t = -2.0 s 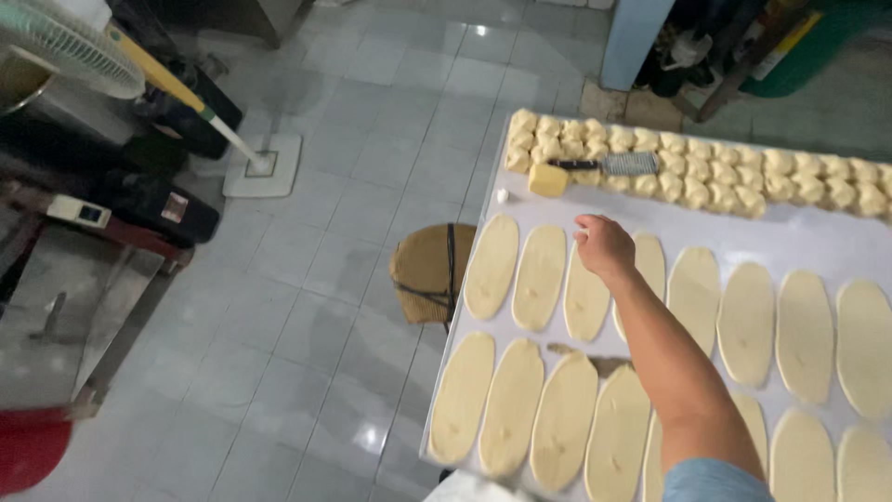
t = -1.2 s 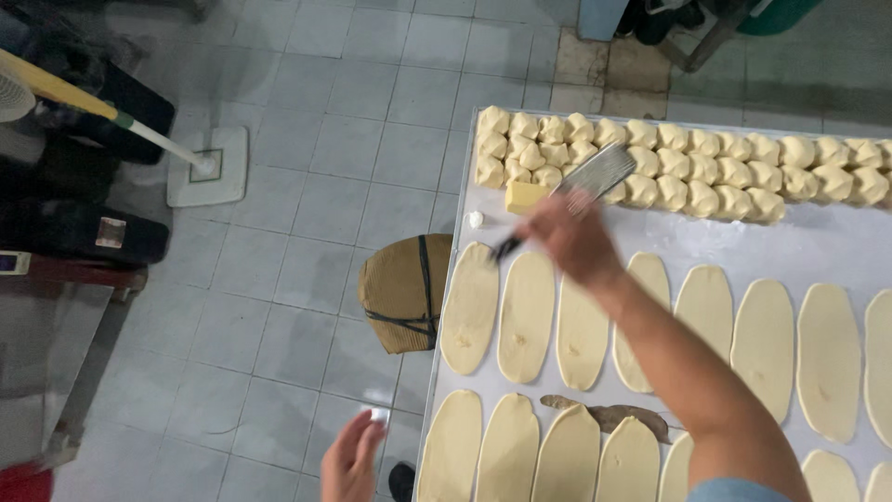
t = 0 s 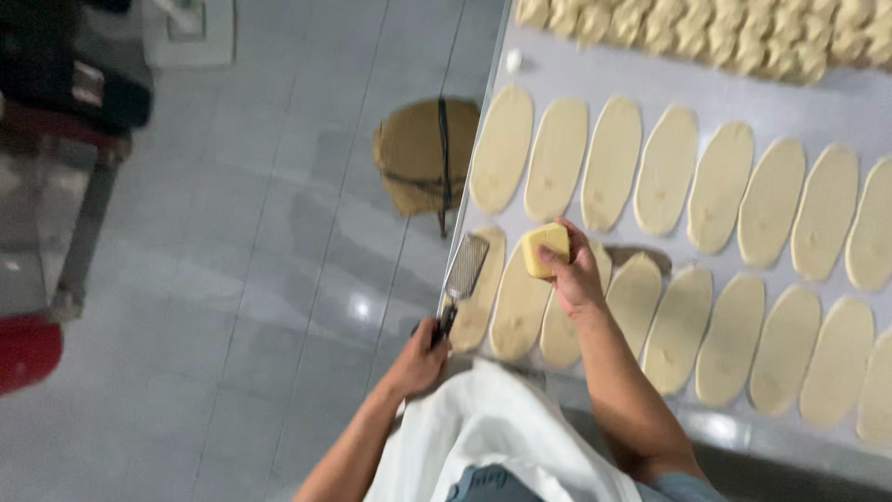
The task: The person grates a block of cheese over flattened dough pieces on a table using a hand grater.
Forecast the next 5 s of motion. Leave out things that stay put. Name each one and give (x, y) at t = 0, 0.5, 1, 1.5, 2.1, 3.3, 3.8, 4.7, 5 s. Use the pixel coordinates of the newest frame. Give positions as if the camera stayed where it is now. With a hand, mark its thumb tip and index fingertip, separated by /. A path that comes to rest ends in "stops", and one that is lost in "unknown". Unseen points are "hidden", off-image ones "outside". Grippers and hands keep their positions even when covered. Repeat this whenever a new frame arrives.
metal hand grater with black handle: (460, 286) (503, 305) (510, 293) (526, 291) (540, 287) (549, 293) (546, 295) (543, 290) (535, 289)
yellow block of cheese: (546, 250) (522, 352) (521, 276) (523, 282) (543, 257) (558, 266) (551, 286) (588, 286) (555, 308)
left hand: (447, 341)/(446, 328) (500, 358)/(498, 342) (515, 343)/(507, 319) (533, 345)/(521, 314) (545, 340)/(534, 308) (561, 349)/(541, 313) (557, 348)/(540, 314) (550, 355)/(535, 318) (540, 350)/(529, 314)
right hand: (541, 250)/(557, 223) (520, 343)/(542, 299) (530, 272)/(545, 232) (545, 280)/(553, 239) (562, 263)/(570, 228) (582, 259)/(585, 231) (577, 270)/(582, 243) (637, 260)/(611, 251) (577, 308)/(579, 269)

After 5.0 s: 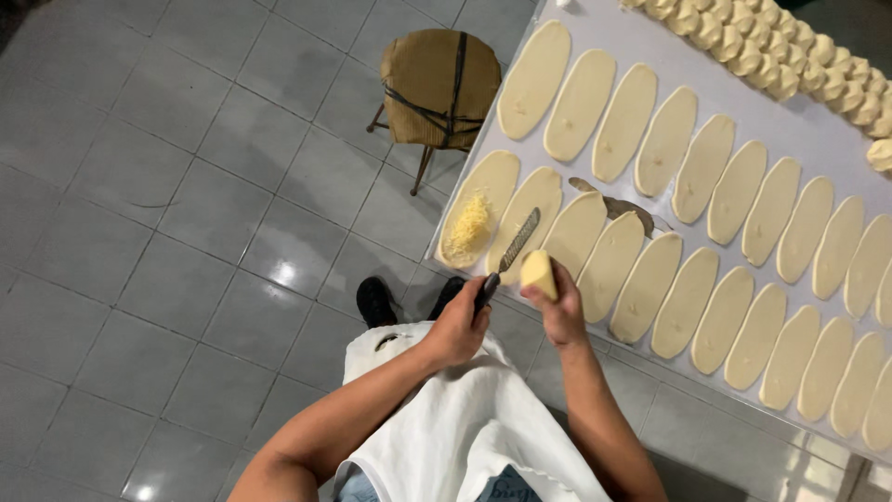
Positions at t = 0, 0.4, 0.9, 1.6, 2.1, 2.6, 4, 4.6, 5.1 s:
metal hand grater with black handle: (510, 255) (481, 263) (490, 253) (506, 249) (514, 255) (512, 261) (468, 250) (416, 256) (431, 257)
yellow block of cheese: (538, 275) (514, 246) (500, 273) (523, 266) (550, 241) (543, 266) (507, 259) (431, 266) (471, 234)
left hand: (486, 312)/(489, 277) (466, 313)/(461, 278) (473, 305)/(469, 270) (491, 305)/(485, 268) (495, 311)/(490, 274) (497, 312)/(491, 274) (447, 299)/(447, 272) (398, 299)/(401, 271) (412, 295)/(416, 270)
right hand: (529, 288)/(540, 256) (496, 263)/(517, 230) (496, 275)/(512, 242) (519, 265)/(534, 236) (533, 254)/(551, 230) (532, 262)/(546, 238) (500, 271)/(514, 248) (423, 265)/(452, 236) (452, 246)/(483, 221)

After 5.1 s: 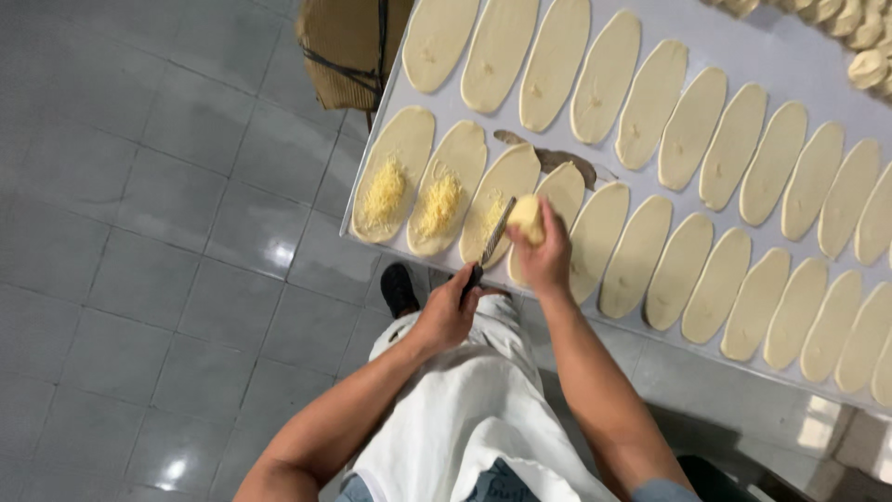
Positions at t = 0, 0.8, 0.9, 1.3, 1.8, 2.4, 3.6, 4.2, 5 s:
metal hand grater with black handle: (489, 247) (512, 235) (511, 231) (524, 225) (521, 233) (519, 230) (520, 235) (526, 234) (532, 234)
yellow block of cheese: (527, 218) (558, 196) (529, 233) (539, 229) (561, 200) (558, 223) (558, 198) (541, 245) (566, 213)
left hand: (476, 288)/(476, 263) (494, 280)/(495, 250) (493, 279)/(495, 248) (502, 278)/(505, 246) (502, 279)/(505, 251) (503, 277)/(501, 246) (508, 277)/(506, 251) (515, 279)/(512, 254) (519, 278)/(519, 253)
right hand: (509, 232)/(537, 202) (536, 212)/(561, 182) (523, 235)/(546, 203) (534, 232)/(556, 201) (542, 213)/(560, 187) (562, 224)/(570, 202) (542, 219)/(559, 190) (538, 250)/(551, 223) (552, 227)/(564, 204)

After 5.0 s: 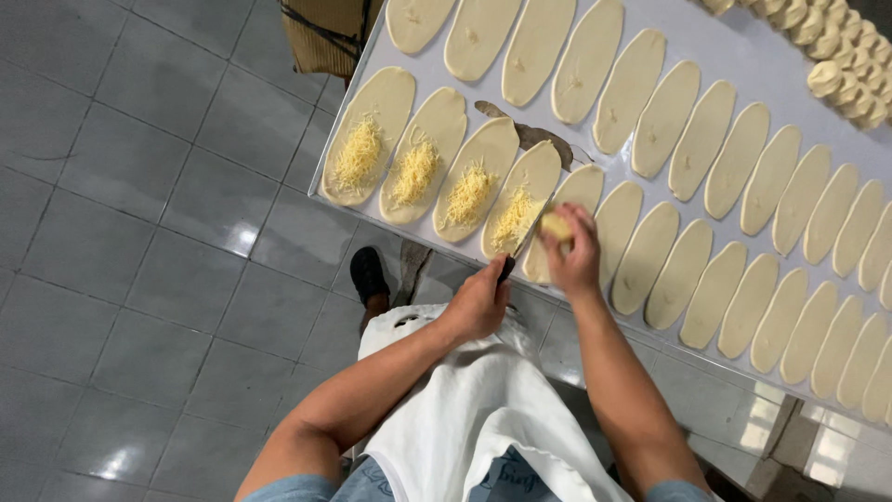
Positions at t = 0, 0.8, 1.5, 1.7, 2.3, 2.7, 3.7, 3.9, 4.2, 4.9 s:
metal hand grater with black handle: (521, 244) (523, 246) (481, 251) (481, 247) (492, 242) (501, 247) (528, 244) (529, 248) (522, 242) (506, 248)
yellow block of cheese: (556, 227) (553, 252) (502, 257) (522, 216) (516, 234) (524, 236) (540, 255) (575, 210) (548, 243) (529, 236)
left hand: (504, 286)/(506, 261) (501, 291)/(501, 259) (468, 289)/(468, 268) (467, 288)/(470, 269) (479, 284)/(478, 263) (488, 283)/(485, 261) (512, 285)/(513, 262) (511, 287)/(511, 261) (503, 290)/(504, 261) (493, 285)/(491, 265)
right hand: (541, 240)/(555, 219) (562, 256)/(564, 238) (493, 257)/(521, 230) (503, 230)/(532, 207) (502, 247)/(526, 216) (514, 241)/(537, 213) (536, 251)/(551, 226) (562, 216)/(581, 196) (539, 248)/(559, 226) (519, 238)/(536, 218)

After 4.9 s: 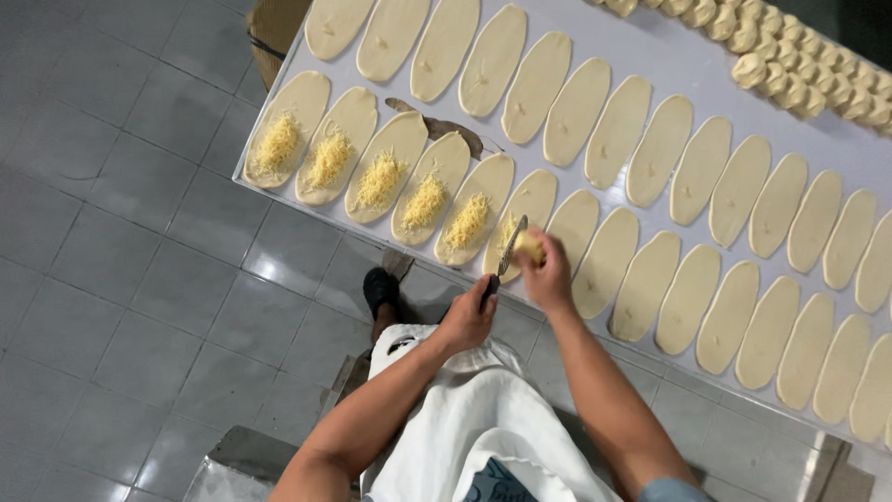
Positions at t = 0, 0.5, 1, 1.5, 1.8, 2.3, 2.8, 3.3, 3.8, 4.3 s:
metal hand grater with black handle: (506, 259) (511, 257) (516, 250) (519, 253) (519, 255) (520, 256) (514, 261) (517, 251) (523, 245) (529, 244)
yellow block of cheese: (528, 247) (550, 222) (528, 261) (552, 229) (555, 233) (542, 271) (531, 256) (549, 223) (534, 261) (561, 221)
left hand: (494, 295)/(492, 276) (499, 295)/(497, 273) (502, 295)/(502, 271) (504, 296)/(504, 273) (503, 299)/(503, 275) (505, 295)/(505, 274) (501, 297)/(499, 279) (506, 290)/(505, 271) (512, 289)/(512, 272) (515, 290)/(516, 274)
right hand: (519, 250)/(534, 229) (532, 231)/(548, 213) (526, 254)/(538, 233) (538, 239)/(549, 220) (542, 240)/(553, 222) (531, 283)/(551, 248) (519, 267)/(544, 233) (531, 242)/(551, 211) (530, 265)/(547, 232) (545, 238)/(559, 215)

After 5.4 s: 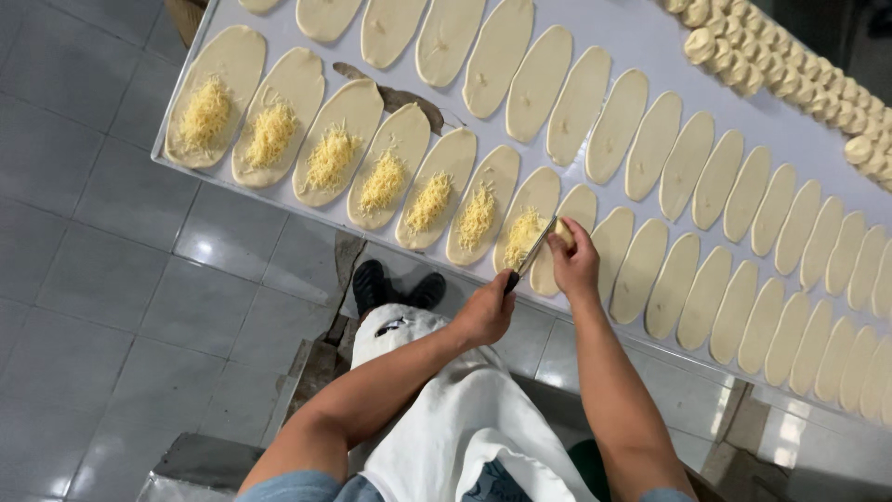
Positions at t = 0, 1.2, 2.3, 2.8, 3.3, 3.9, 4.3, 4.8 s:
metal hand grater with black handle: (530, 255) (473, 253) (491, 252) (501, 256) (505, 250) (511, 254) (511, 265) (493, 249)
yellow block of cheese: (563, 233) (492, 258) (500, 260) (536, 229) (521, 251) (544, 231) (554, 236) (509, 267)
left hand: (511, 295)/(510, 277) (463, 296)/(465, 281) (478, 292)/(477, 270) (484, 297)/(483, 277) (491, 293)/(488, 265) (495, 297)/(493, 271) (492, 303)/(492, 276) (479, 293)/(476, 267)
right hand: (550, 241)/(564, 223) (484, 265)/(510, 236) (499, 264)/(520, 234) (522, 243)/(538, 226) (515, 252)/(530, 232) (531, 237)/(543, 217) (541, 236)/(557, 217) (504, 273)/(517, 251)

